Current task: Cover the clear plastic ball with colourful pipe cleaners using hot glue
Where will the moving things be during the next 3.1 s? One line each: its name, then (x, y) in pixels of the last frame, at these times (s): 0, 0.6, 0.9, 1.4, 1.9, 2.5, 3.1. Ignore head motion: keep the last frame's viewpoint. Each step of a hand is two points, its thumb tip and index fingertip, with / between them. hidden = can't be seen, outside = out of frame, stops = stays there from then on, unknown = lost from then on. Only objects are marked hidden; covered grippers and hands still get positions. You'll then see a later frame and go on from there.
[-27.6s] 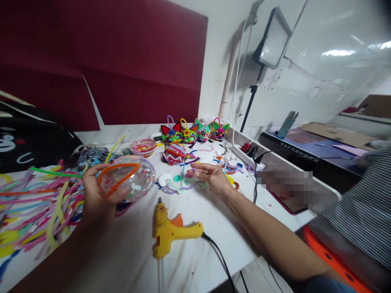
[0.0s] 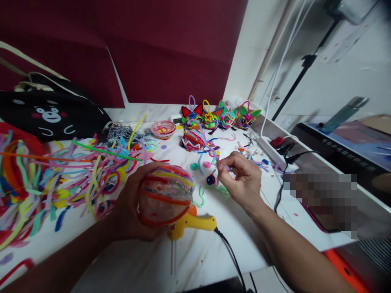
clear plastic ball with pipe cleaners: (166, 196) (150, 175) (149, 174) (155, 177) (152, 177) (143, 170) (152, 178)
yellow hot glue gun: (185, 222) (185, 222) (185, 222) (185, 222) (179, 221) (183, 233) (200, 223)
left hand: (172, 220)/(156, 163) (159, 199)/(126, 147) (160, 198)/(127, 146) (166, 201)/(137, 149) (165, 200)/(134, 148) (158, 186)/(123, 146) (160, 191)/(144, 163)
right hand: (220, 165)/(218, 172) (204, 172)/(197, 170) (216, 162)/(211, 163) (237, 177)/(224, 177) (195, 233)/(188, 217) (202, 240)/(189, 226) (194, 226)/(193, 212)

